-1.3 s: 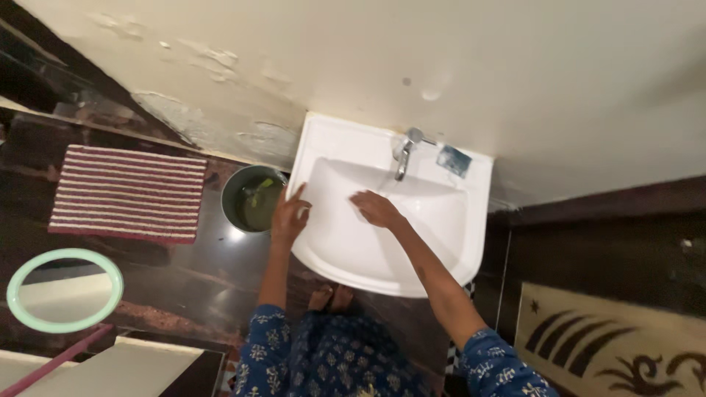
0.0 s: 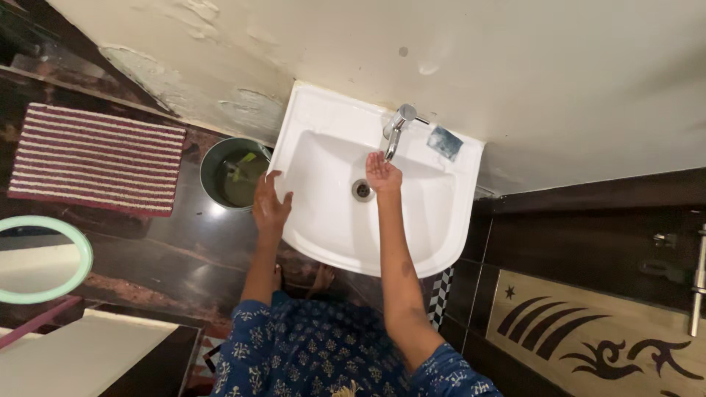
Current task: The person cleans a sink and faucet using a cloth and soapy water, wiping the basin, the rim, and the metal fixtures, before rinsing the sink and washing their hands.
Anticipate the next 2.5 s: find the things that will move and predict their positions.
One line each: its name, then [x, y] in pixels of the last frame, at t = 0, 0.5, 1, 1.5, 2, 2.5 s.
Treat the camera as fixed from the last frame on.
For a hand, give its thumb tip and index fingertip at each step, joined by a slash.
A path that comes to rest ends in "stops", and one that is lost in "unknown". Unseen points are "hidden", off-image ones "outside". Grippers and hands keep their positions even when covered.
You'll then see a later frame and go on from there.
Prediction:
right hand: [386, 159]/[377, 148] [385, 154]/[382, 152] [373, 131]/[367, 121] [386, 160]/[382, 156] [370, 138]/[370, 136] [368, 156]/[361, 151]

